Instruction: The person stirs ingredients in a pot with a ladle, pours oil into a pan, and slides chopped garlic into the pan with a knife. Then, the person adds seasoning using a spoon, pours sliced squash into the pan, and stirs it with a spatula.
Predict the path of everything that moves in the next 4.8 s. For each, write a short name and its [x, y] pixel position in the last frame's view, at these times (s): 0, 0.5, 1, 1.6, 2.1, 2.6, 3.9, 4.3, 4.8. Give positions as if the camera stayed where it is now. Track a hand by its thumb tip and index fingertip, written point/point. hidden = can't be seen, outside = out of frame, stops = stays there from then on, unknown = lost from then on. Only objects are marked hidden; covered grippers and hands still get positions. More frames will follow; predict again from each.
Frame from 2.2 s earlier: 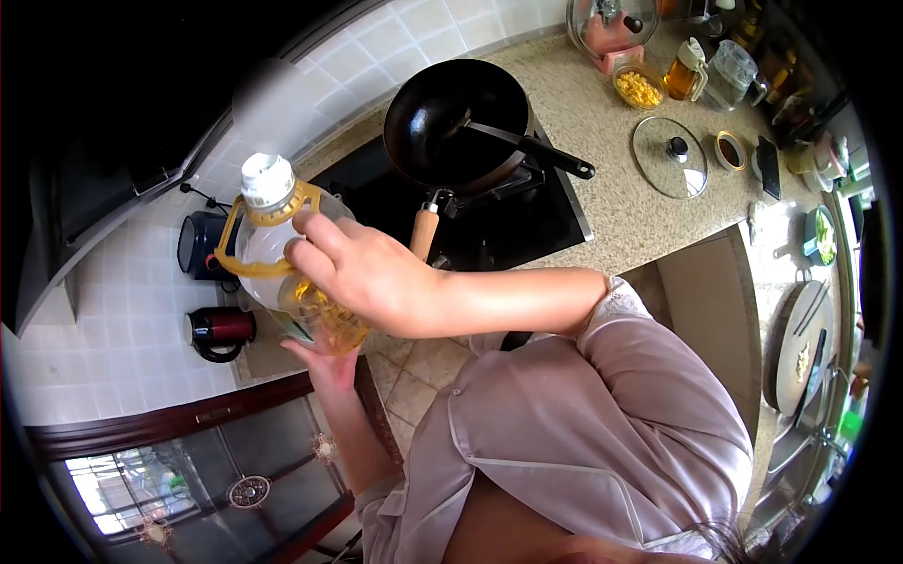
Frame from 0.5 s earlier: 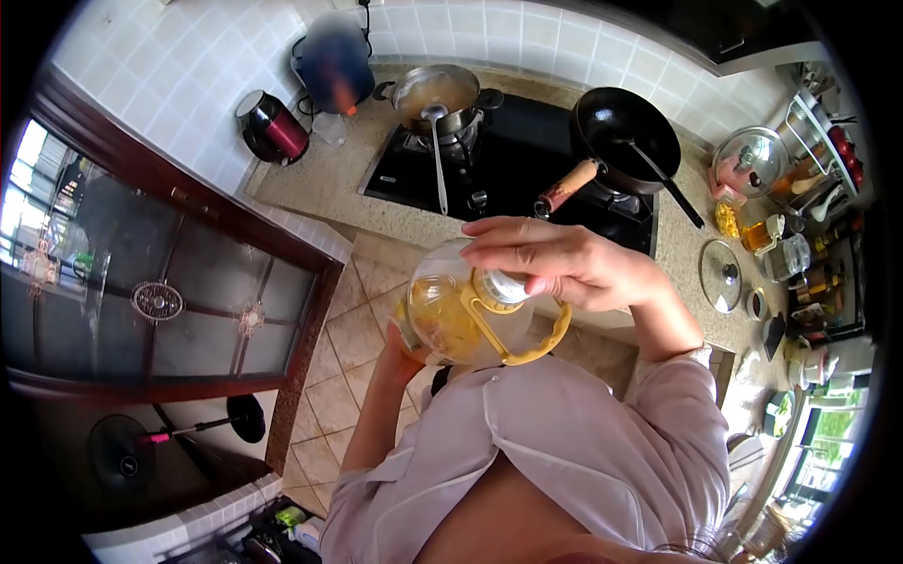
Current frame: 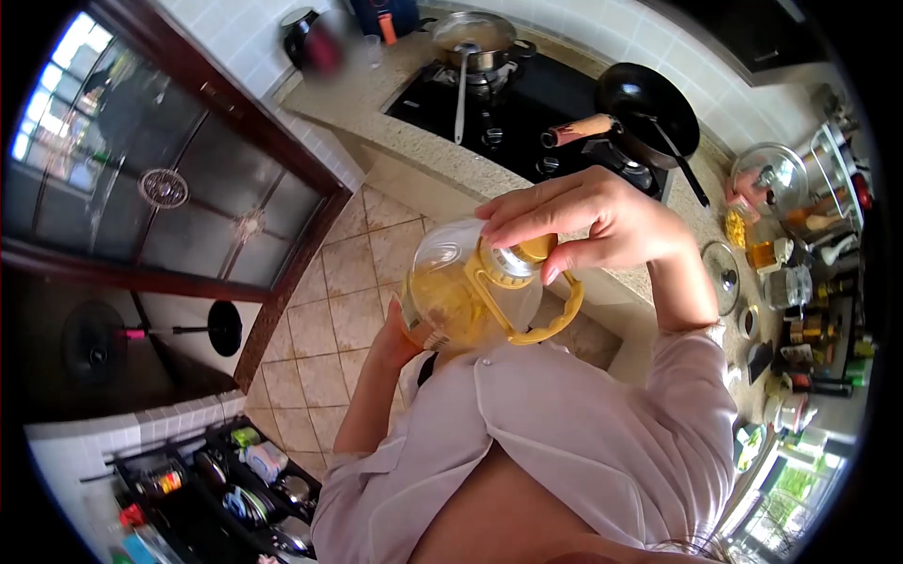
large clear cooking oil bottle: [474, 286] [398, 320] [281, 404] [212, 435] [181, 453] [97, 491] [113, 502] [113, 502] hidden
yellow bottle cap: [536, 247] [339, 309] [195, 416] [135, 448] [115, 464] hidden hidden hidden hidden
left hand: [395, 287]/[441, 285] [330, 361]/[367, 337] [246, 457]/[262, 430] [219, 482]/[219, 457] [195, 491]/[188, 459] [209, 515]/[209, 504] [182, 517]/[186, 514] [98, 479]/[101, 478] [92, 465]/[98, 465]
right hand: [548, 281]/[500, 243] [361, 331]/[323, 284] [204, 431]/[191, 408] [146, 458]/[133, 446] [121, 471]/[119, 464] [77, 495]/[75, 487] [84, 501]/[88, 503] [110, 485]/[110, 483] [127, 512]/[126, 506]

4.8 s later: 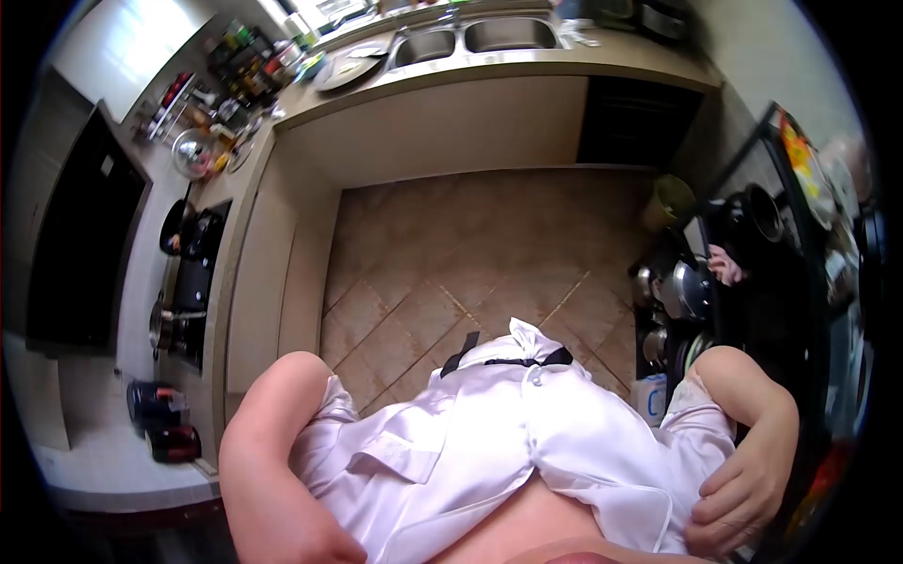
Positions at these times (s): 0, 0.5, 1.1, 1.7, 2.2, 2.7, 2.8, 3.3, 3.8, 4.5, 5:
left hand: outside [209, 395]/[221, 395] [195, 158]/[200, 174] [156, 174]/[167, 171] [177, 204]/[176, 204] [166, 263]/[179, 272] [166, 255]/[179, 261] [171, 243]/[179, 237] [162, 233]/[168, 230] [179, 228]/[181, 229] [187, 228]/[187, 232]
right hand: [722, 527]/[700, 542] [593, 206]/[592, 238] [325, 31]/[328, 44] [232, 88]/[231, 94] [200, 98]/[199, 105] [193, 170]/[187, 168] [191, 179]/[184, 174] [188, 195]/[188, 193] [184, 183]/[184, 182] stops

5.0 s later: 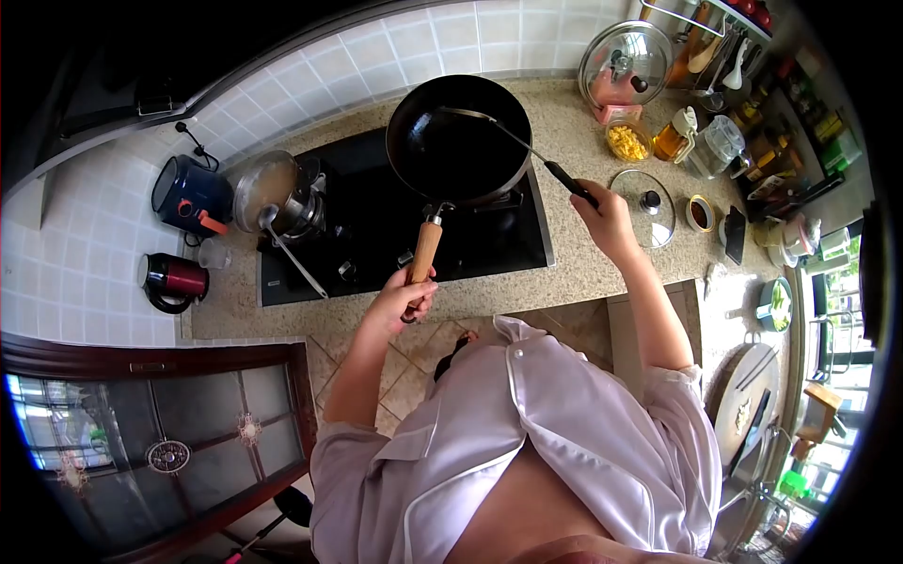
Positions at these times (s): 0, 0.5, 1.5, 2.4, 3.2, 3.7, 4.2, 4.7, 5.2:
black wok with wooden handle: [459, 140] [459, 137] [457, 146] [487, 141] [472, 155] [463, 145] [458, 141] stops
metal spatula with black handle: [525, 145] [515, 155] [460, 174] [483, 168] [459, 181] [451, 169] [445, 169] [516, 132] [515, 143]
left hand: [434, 285]/[431, 275] [437, 257]/[445, 259] [459, 283]/[463, 269] [476, 287]/[482, 275] [464, 299]/[467, 286] [457, 278]/[464, 264] [444, 273]/[444, 263] [418, 270]/[420, 257] [400, 262]/[402, 252]
right hand: [575, 199]/[578, 186] [549, 222]/[545, 224] [462, 264]/[473, 257] [482, 264]/[494, 254] [468, 274]/[479, 265] [462, 259]/[472, 250] [457, 248]/[461, 244] [537, 214]/[538, 212] [559, 210]/[567, 199]

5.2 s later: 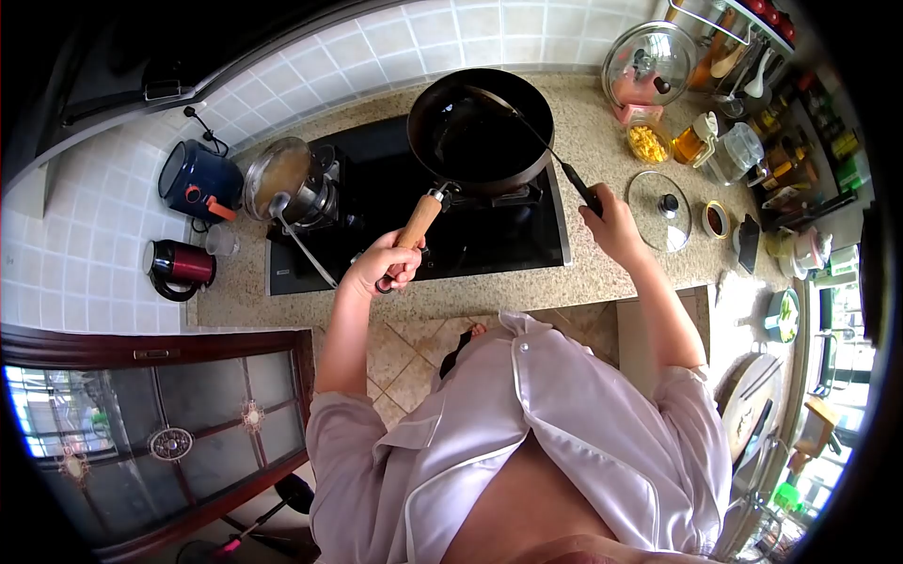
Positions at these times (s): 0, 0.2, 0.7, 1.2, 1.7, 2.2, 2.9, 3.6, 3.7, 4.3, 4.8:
metal spatula with black handle: [540, 140] [534, 130] [522, 135] stops
left hand: [419, 257]/[420, 247] [410, 253]/[411, 244] [396, 244]/[401, 236] [397, 242]/[400, 236] [392, 239]/[393, 234] [362, 217]/[370, 233] [352, 273]/[342, 264] [358, 255]/[353, 261] [358, 255]/[352, 262] [363, 272]/[354, 265] [485, 331]/[485, 329]
right hand: [583, 211]/[591, 200] [587, 189]/[594, 173] [590, 166]/[585, 157] [580, 174]/[588, 152] [586, 172]/[592, 150] [592, 171]/[594, 144] [596, 172]/[607, 130] [628, 237]/[649, 212] [624, 239]/[645, 214] [612, 266]/[635, 241] [595, 320]/[615, 292]

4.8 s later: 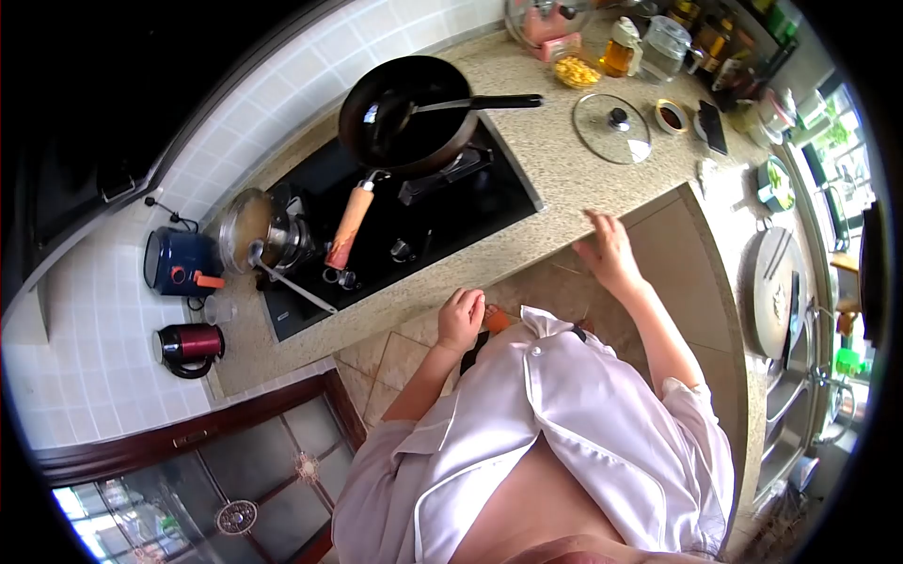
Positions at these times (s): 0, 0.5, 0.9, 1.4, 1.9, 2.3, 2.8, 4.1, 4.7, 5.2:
black cleaver: [792, 309] [792, 309] [792, 309] [795, 307] [779, 340] [772, 329] [779, 317] [614, 239] [575, 194] [603, 182]
chopped garlic: [777, 300] [777, 300] [777, 300] [777, 300] [777, 300] [781, 297] [787, 283] [602, 202] [552, 160] [597, 151]
left hand: [481, 298]/[481, 297] [628, 317]/[626, 314] [705, 317]/[705, 311] [763, 288]/[764, 284] [790, 306]/[791, 280] [795, 304]/[794, 282] [800, 288]/[800, 266] [580, 184]/[551, 159] [520, 142]/[512, 127] [589, 145]/[595, 133]
right hand: [580, 247]/[588, 212] [698, 328]/[709, 309] [783, 345]/[796, 338] [787, 342]/[798, 331] [778, 365]/[775, 368] [776, 351]/[773, 354] [786, 342]/[783, 345] [653, 276]/[647, 282] [619, 211]/[616, 219] [640, 200]/[639, 209]

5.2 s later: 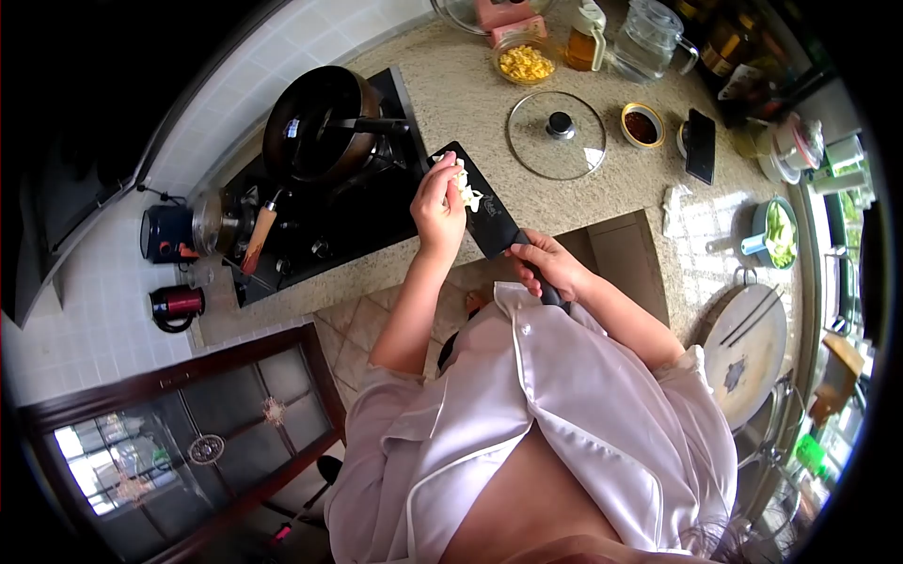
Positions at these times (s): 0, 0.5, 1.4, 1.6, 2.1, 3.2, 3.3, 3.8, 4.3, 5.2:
black cleaver: [487, 214] [494, 221] [489, 216] [490, 214] [423, 157] [319, 149] [324, 147] [328, 186] [325, 205] [564, 272]
chopped garlic: [464, 186] [473, 188] [466, 182] [464, 180] [367, 132] [276, 187] [274, 185] [245, 208] hidden hidden
left hand: [451, 180]/[458, 167] [458, 170]/[465, 158] [424, 167]/[431, 144] [399, 168]/[412, 155] [349, 279]/[358, 270] [361, 330]/[369, 325] [360, 326]/[369, 322] [297, 285]/[278, 244] [298, 178]/[302, 139] [406, 273]/[423, 265]
right hand: [514, 247]/[513, 256] [515, 253]/[512, 260] [513, 252]/[510, 257] [516, 249]/[511, 255] [473, 190]/[466, 197] [344, 153]/[342, 142] [343, 159]/[350, 150] [356, 189]/[355, 196] [353, 213]/[358, 212] [561, 330]/[558, 328]

